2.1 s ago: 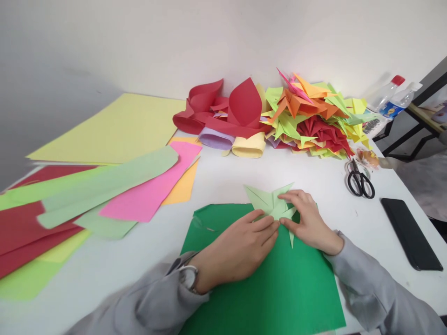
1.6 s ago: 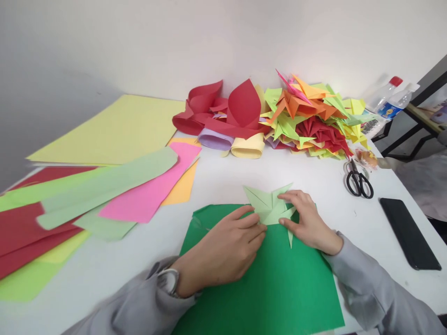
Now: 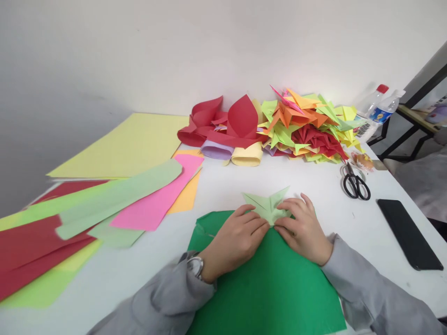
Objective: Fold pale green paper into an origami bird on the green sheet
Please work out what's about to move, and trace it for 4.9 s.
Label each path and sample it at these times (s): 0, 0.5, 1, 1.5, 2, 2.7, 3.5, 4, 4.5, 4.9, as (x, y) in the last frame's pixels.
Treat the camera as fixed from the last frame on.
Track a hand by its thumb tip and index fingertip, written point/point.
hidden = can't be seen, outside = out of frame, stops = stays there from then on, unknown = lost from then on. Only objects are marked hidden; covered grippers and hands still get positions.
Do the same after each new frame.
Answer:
left hand: (266, 227)/(272, 229) (268, 225)/(267, 230) (271, 235)/(271, 239) (265, 233)/(270, 235) (264, 232)/(264, 240) (273, 247)/(275, 232) (271, 252)/(275, 241) (270, 248)/(274, 239) (270, 248)/(279, 236) (272, 253)/(277, 237)
right hand: (277, 225)/(276, 228) (274, 225)/(273, 227) (279, 232)/(275, 237) (284, 227)/(281, 233) (282, 225)/(282, 233) (285, 227)/(285, 226) (288, 225)/(291, 230) (289, 226)/(290, 230) stops

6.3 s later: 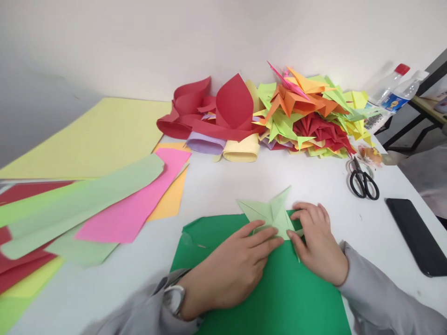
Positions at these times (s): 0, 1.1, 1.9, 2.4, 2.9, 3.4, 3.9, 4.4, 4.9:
left hand: (270, 262)/(271, 262) (279, 267)/(289, 249) (283, 269)/(291, 252) (283, 268)/(289, 254) (262, 264)/(275, 262) (253, 260)/(268, 258) (271, 259)/(272, 249) (271, 256)/(271, 249) (269, 260)/(271, 250)
right hand: (294, 230)/(291, 224) (301, 236)/(286, 205) (297, 234)/(287, 203) (297, 236)/(285, 202) (298, 234)/(284, 203) (297, 233)/(284, 204) (283, 232)/(285, 203) (287, 233)/(283, 200) (297, 231)/(286, 201)

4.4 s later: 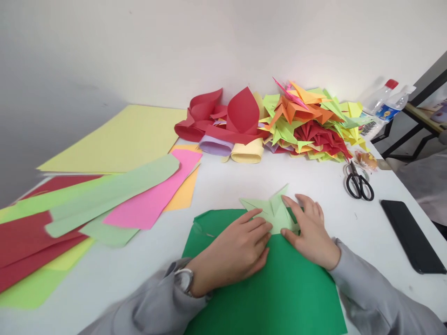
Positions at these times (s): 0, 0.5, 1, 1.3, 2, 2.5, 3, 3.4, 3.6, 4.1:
pale green origami bird: (274, 214) (274, 214) (276, 216) (278, 217) (279, 202) (276, 212) (279, 214) (280, 219) (279, 219) (283, 224)
left hand: (271, 246)/(271, 241) (269, 249)/(271, 242) (269, 246)/(271, 242) (267, 240)/(268, 240) (278, 258)/(288, 260) (283, 235)/(280, 234) (280, 235)/(277, 237) (275, 237)/(282, 235) (275, 237)/(282, 232) (275, 237)/(287, 228)
right hand: (286, 228)/(284, 198) (296, 227)/(285, 199) (307, 226)/(290, 202) (297, 218)/(296, 215) (291, 214)/(297, 220) (285, 228)/(296, 233) (284, 235)/(282, 234) (284, 236)/(283, 228) (283, 238)/(282, 228) (281, 239)/(282, 231)

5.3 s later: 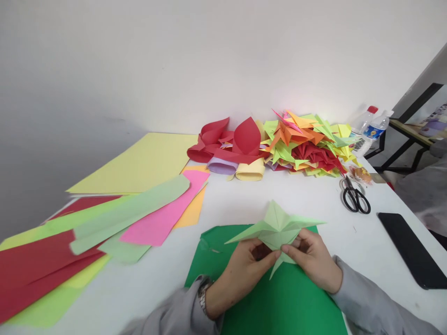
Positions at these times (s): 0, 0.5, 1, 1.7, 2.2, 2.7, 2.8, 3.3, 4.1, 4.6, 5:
pale green origami bird: (277, 232) (278, 235) (277, 239) (282, 245) (296, 258) (288, 265) (284, 259) (284, 249) (280, 252) (279, 255) (277, 257)
left hand: (287, 251)/(286, 248) (277, 239)/(271, 251) (277, 245)/(266, 257) (270, 269)/(272, 240) (259, 269)/(286, 264) (269, 261)/(281, 266) (270, 261)/(277, 268) (277, 258)/(270, 267) (272, 249)/(259, 266) (272, 249)/(258, 268) (274, 255)/(259, 273)
right hand: (283, 247)/(288, 249) (282, 237)/(294, 258) (282, 243)/(278, 249) (288, 237)/(311, 251) (295, 243)/(316, 249) unknown

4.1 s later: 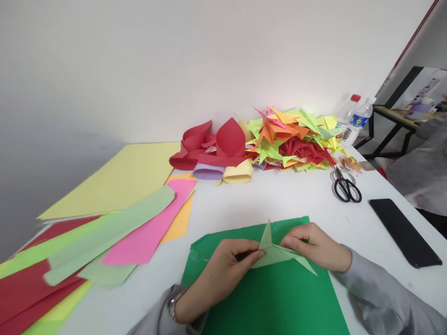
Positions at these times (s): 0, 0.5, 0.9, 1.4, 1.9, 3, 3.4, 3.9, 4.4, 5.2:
pale green origami bird: (272, 253) (272, 255) (270, 258) (279, 269) (280, 274) (274, 258) (269, 247) (277, 244) (273, 244) (268, 245)
left hand: (264, 251)/(251, 270) (264, 251)/(251, 272) (266, 257)/(252, 277) (270, 268)/(246, 280) (270, 272)/(248, 281) (264, 259)/(259, 261) (268, 253)/(267, 252) (252, 229)/(260, 239) (235, 222)/(251, 225) (280, 252)/(279, 253)
right hand: (281, 243)/(283, 257) (282, 256)/(284, 263) (273, 260)/(277, 265) (273, 248)/(285, 263) (274, 245)/(280, 258) (275, 253)/(286, 262) (280, 248)/(281, 256) (280, 240)/(291, 251) (279, 240)/(290, 250) (270, 240)/(283, 250)

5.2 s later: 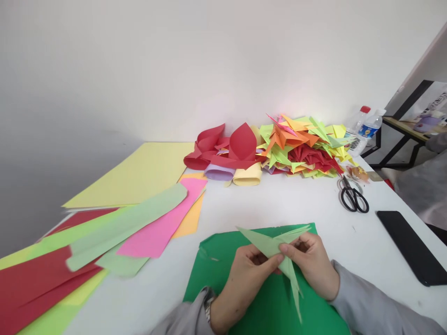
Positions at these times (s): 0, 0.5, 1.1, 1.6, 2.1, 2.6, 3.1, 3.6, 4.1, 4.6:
pale green origami bird: (276, 248) (277, 246) (275, 249) (249, 231) (243, 247) (240, 240) (250, 234) (257, 239) (260, 242) (268, 258)
left hand: (287, 257)/(286, 257) (292, 263)/(286, 274) (296, 264)/(291, 276) (272, 239)/(271, 242) (274, 249)/(276, 244) (272, 243)/(272, 242) (275, 239)/(274, 245) (280, 244)/(283, 240) (270, 234)/(272, 236) (284, 254)/(286, 255)
right hand: (278, 244)/(290, 255) (280, 241)/(290, 251) (279, 245)/(286, 255) (286, 265)/(287, 258) (288, 251)/(284, 258) (281, 251)/(282, 252) (277, 249)/(276, 264) (272, 254)/(279, 275) (267, 263)/(277, 281) (289, 240)/(288, 242)

